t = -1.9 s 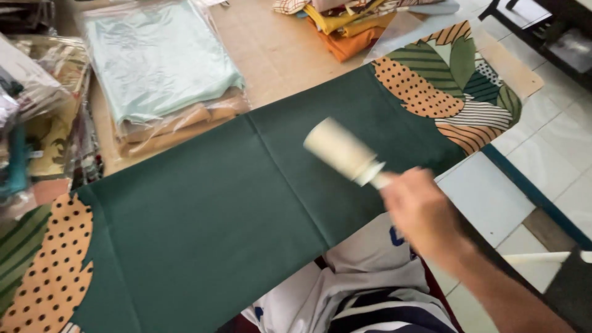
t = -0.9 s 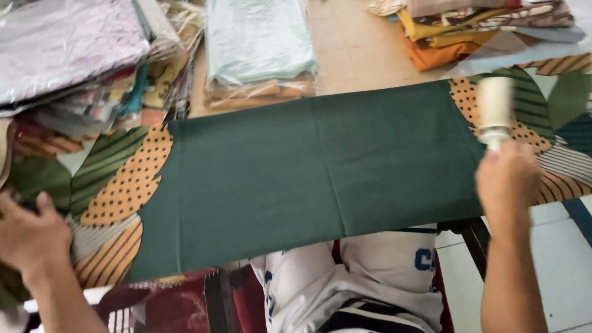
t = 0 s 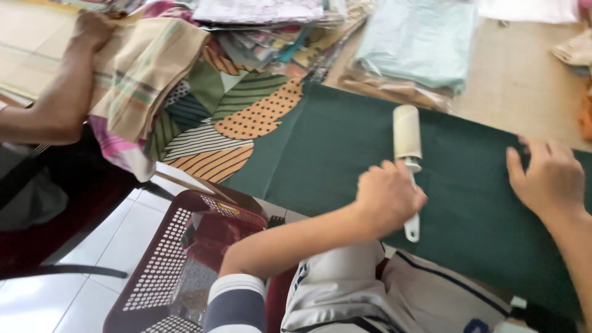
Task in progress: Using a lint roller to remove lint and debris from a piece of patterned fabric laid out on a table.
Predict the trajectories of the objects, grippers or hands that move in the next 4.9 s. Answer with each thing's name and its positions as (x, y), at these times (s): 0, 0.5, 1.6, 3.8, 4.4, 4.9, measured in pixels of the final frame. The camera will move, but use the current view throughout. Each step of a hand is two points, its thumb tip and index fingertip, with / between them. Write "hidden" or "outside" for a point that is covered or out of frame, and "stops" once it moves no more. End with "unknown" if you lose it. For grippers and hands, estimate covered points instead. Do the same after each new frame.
white-handled lint roller: (408, 143) (366, 126) (173, 72) (158, 123) (309, 168) (276, 129)
left hand: (417, 187)/(398, 176) (330, 161)/(326, 161) (170, 120)/(155, 121) (149, 174)/(140, 180) (262, 226)/(271, 228) (231, 195)/(236, 191)

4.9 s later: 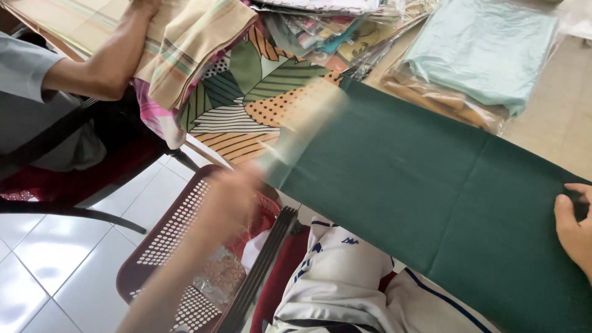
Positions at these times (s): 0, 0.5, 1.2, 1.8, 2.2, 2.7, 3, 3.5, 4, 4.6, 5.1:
white-handled lint roller: (303, 123) (205, 67) (242, 42) (224, 48) (300, 99) (334, 116) (237, 70) (430, 146) (461, 138) (370, 96) (303, 201)
left hand: (246, 181)/(252, 178) (198, 110)/(188, 120) (221, 88)/(215, 101) (207, 88)/(198, 100) (254, 137)/(249, 139) (276, 145)/(271, 148) (213, 103)/(205, 111) (346, 180)/(339, 184) (410, 205)/(414, 185) (326, 76)/(334, 70) (325, 77)/(335, 70)
right hand: (558, 197)/(568, 183) (558, 195)/(565, 184) (560, 196)/(568, 187) (559, 197)/(568, 187) (559, 197)/(568, 187) (559, 196)/(567, 187) (558, 195)/(566, 186) (578, 187)/(588, 161) (412, 190)/(412, 152) (402, 123)/(399, 108) (351, 207)/(342, 192)

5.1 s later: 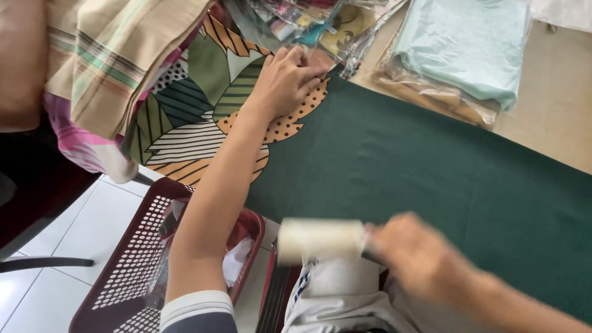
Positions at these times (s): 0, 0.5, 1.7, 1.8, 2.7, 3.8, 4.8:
white-handled lint roller: (326, 240) (358, 186) (489, 127) (478, 145) (514, 308) outside outside
left hand: (319, 78)/(327, 68) (317, 83)/(333, 80) (425, 110)/(453, 113) (427, 111)/(449, 113) (472, 132)/(492, 137) (524, 167)/(530, 153) (533, 168)/(536, 154)
right hand: (386, 241)/(372, 225) (404, 207)/(402, 201) (525, 156)/(533, 150) (520, 168)/(524, 161) (577, 299)/(569, 301) outside outside

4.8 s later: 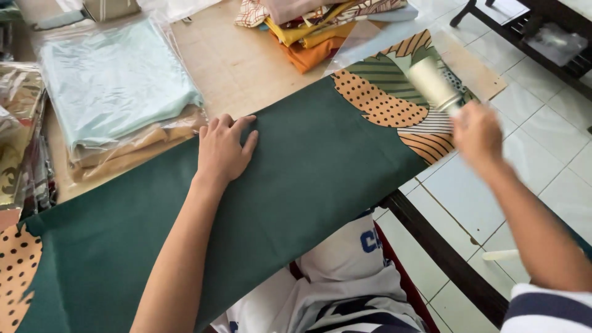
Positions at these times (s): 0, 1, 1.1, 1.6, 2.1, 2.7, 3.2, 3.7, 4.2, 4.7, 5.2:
white-handled lint roller: (436, 87) (398, 140) (353, 182) (434, 77) (443, 50) (426, 56) (238, 151) (282, 149) (350, 145) (405, 146) (207, 172)
left hand: (255, 131)/(251, 117) (256, 131)/(252, 117) (255, 131)/(252, 117) (257, 129)/(252, 115) (256, 130)/(252, 116) (254, 132)/(250, 117) (190, 134)/(183, 130) (180, 136)/(174, 136) (176, 134)/(172, 136) (167, 132)/(164, 134) (235, 188)/(219, 213)
right hand: (458, 116)/(462, 117) (442, 174)/(445, 174) (407, 202)/(409, 199) (456, 113)/(463, 113) (450, 85)/(457, 84) (434, 91)/(440, 92) (277, 180)/(282, 172) (317, 183)/(323, 188) (372, 188)/(378, 187) (417, 186)/(423, 187) (246, 176)/(247, 177)

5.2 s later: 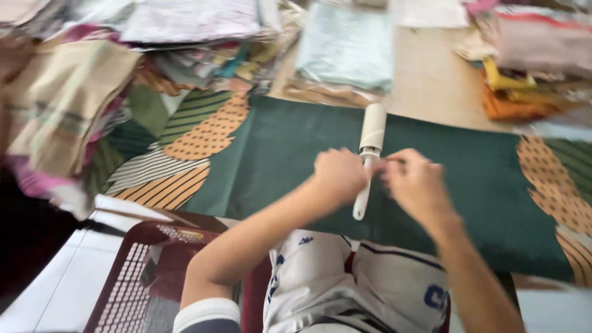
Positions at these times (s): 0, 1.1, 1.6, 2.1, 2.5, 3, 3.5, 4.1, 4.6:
white-handled lint roller: (372, 137) (303, 129) (272, 133) (371, 180) (263, 154) (208, 167) (179, 139) (176, 112) (211, 109)
left hand: (385, 160)/(352, 171) (294, 182)/(285, 183) (271, 186)/(259, 192) (341, 232)/(325, 230) (268, 220)/(257, 226) (199, 218)/(193, 224) (159, 194)/(146, 188) (160, 155)/(149, 149) (195, 152)/(189, 141)
right hand: (395, 160)/(394, 161) (444, 134)/(447, 126) (443, 136)/(446, 125) (443, 135)/(451, 131) (443, 133)/(446, 121) stops

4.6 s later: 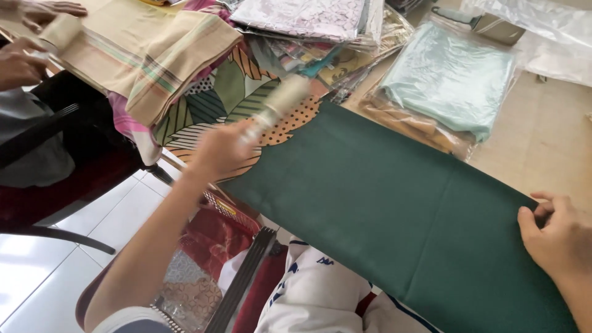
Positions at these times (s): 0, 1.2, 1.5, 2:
white-handled lint roller: (280, 104) (352, 125) (436, 87) (441, 71)
left hand: (252, 140)/(250, 128) (314, 177)/(299, 172) (405, 126)/(389, 106) (422, 161)/(426, 143)
right hand: (528, 208)/(536, 195) (510, 210)/(525, 194) (486, 219)/(504, 197) (484, 195)/(497, 175)

